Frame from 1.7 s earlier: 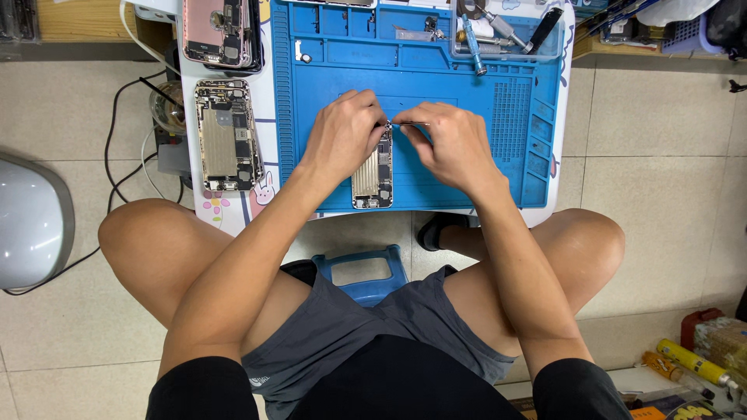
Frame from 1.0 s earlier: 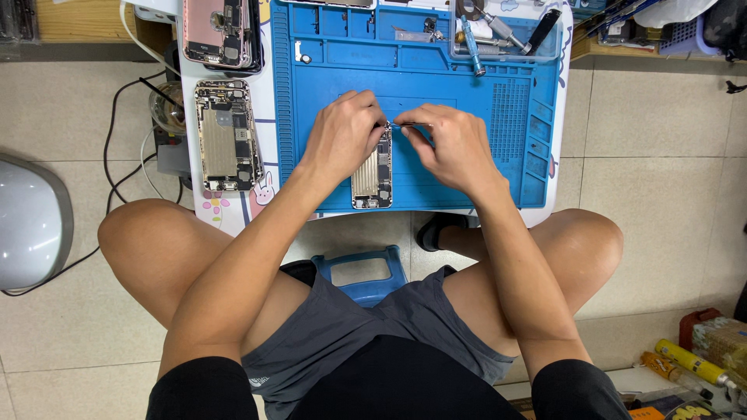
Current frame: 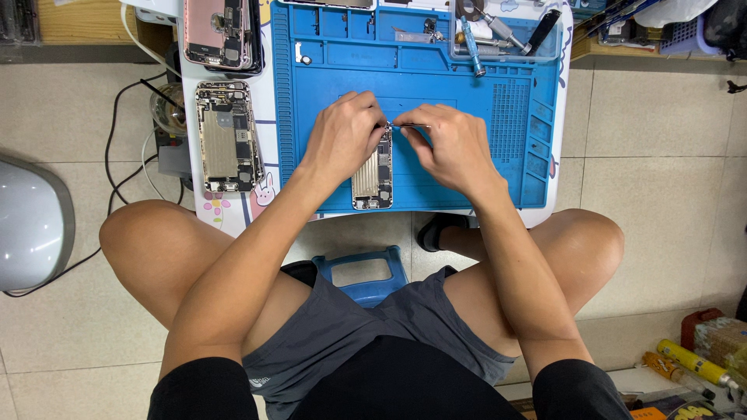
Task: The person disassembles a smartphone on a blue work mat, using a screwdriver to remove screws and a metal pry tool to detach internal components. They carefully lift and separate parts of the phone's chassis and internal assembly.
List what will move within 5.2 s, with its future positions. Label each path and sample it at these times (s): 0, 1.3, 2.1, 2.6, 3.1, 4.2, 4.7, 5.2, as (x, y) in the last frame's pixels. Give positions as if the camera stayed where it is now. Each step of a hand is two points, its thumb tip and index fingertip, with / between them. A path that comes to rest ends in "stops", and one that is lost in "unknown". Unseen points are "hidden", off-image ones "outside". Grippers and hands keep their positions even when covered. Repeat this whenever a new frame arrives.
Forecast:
curved metal tweezers: (416, 125) (414, 124) (417, 124) (434, 123) (442, 117) (421, 136) stops
right hand: (406, 125)/(397, 127) (406, 126)/(397, 126) (408, 126)/(399, 125) (419, 126)/(410, 118) (427, 119)/(419, 109) (404, 134)/(397, 129) stops

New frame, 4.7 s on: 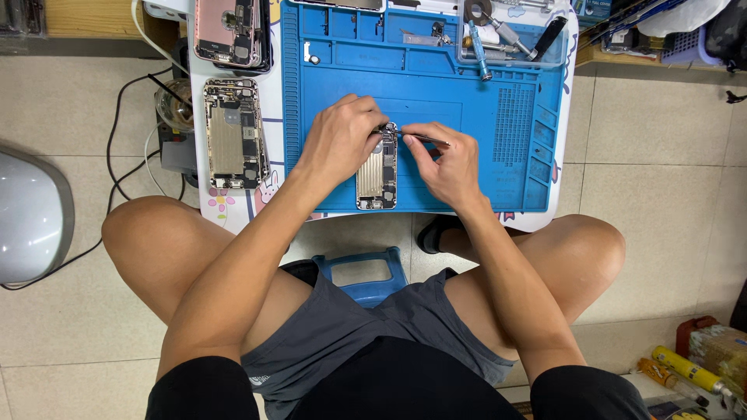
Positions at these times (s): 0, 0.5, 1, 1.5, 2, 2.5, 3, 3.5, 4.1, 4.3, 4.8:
curved metal tweezers: (425, 138) (425, 137) (458, 116) (480, 98) (481, 96) (482, 98) (466, 109) (433, 132) (451, 120) (462, 117) (458, 123)
tiny dark phone component: hidden hidden hidden hidden hidden hidden hidden hidden (400, 118) (399, 99) (406, 110)
left hand: (380, 135)/(381, 128) (379, 136)/(380, 129) (381, 137)/(381, 130) (386, 131)/(385, 127) (387, 128)/(384, 129) (387, 125)/(384, 130) (385, 117)/(383, 121) (385, 126)/(388, 126) (396, 122)/(393, 123) (392, 104)/(395, 102) (401, 113)/(405, 112)
right hand: (410, 135)/(401, 131) (411, 134)/(401, 130) (441, 112)/(434, 106) (469, 93)/(464, 87) (469, 91)/(465, 84) (470, 93)/(467, 86) (454, 104)/(451, 97) (420, 127)/(416, 121) (431, 119)/(426, 111) (443, 115)/(438, 106) (440, 118)/(434, 112)

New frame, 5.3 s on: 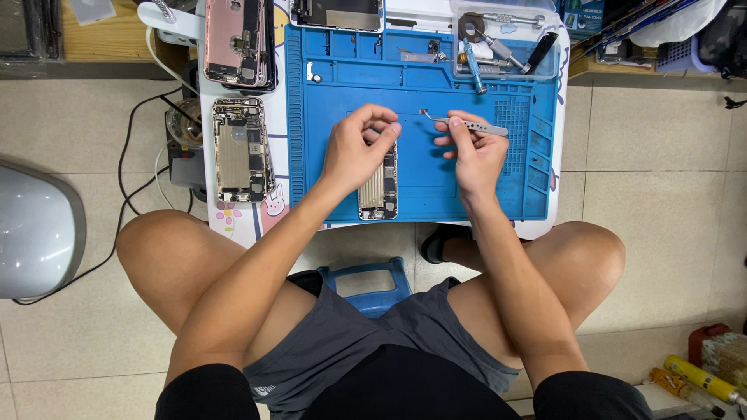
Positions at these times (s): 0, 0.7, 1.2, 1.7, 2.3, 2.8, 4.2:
curved metal tweezers: (470, 124) (483, 113) (482, 113) stops
tiny dark phone component: (424, 112) (446, 98) stops
left hand: (393, 128)/(394, 119) (397, 148)/(401, 138) stops
right hand: (453, 119)/(449, 114) (468, 109)/(466, 103) (466, 110)/(464, 104) (467, 111)/(464, 105) (466, 110)/(462, 102) (463, 111)/(458, 104) (467, 110)/(464, 101)

